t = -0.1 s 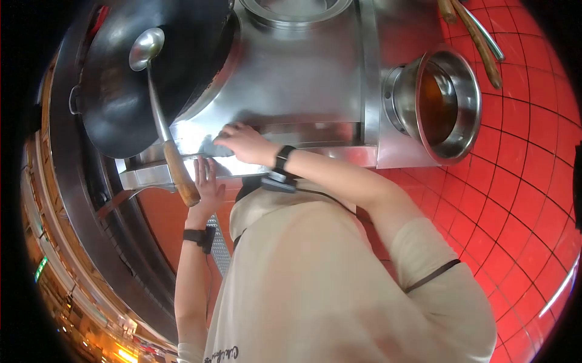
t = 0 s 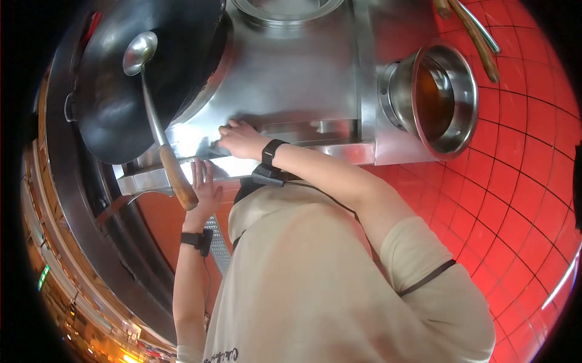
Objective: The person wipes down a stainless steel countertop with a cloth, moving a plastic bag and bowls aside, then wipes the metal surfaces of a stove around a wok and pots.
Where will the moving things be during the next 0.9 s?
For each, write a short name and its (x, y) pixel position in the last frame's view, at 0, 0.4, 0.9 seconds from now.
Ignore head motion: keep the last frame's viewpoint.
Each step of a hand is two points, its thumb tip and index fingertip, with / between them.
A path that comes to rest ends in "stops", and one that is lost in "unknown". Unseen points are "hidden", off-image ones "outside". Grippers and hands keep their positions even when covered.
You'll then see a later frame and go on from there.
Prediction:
gray cleaning cloth: (219, 147) (320, 130) (266, 122)
left hand: (219, 188)/(207, 160) (216, 189)/(206, 162) (211, 186)/(205, 172)
right hand: (234, 146)/(225, 143) (329, 132)/(325, 126) (283, 111)/(271, 98)

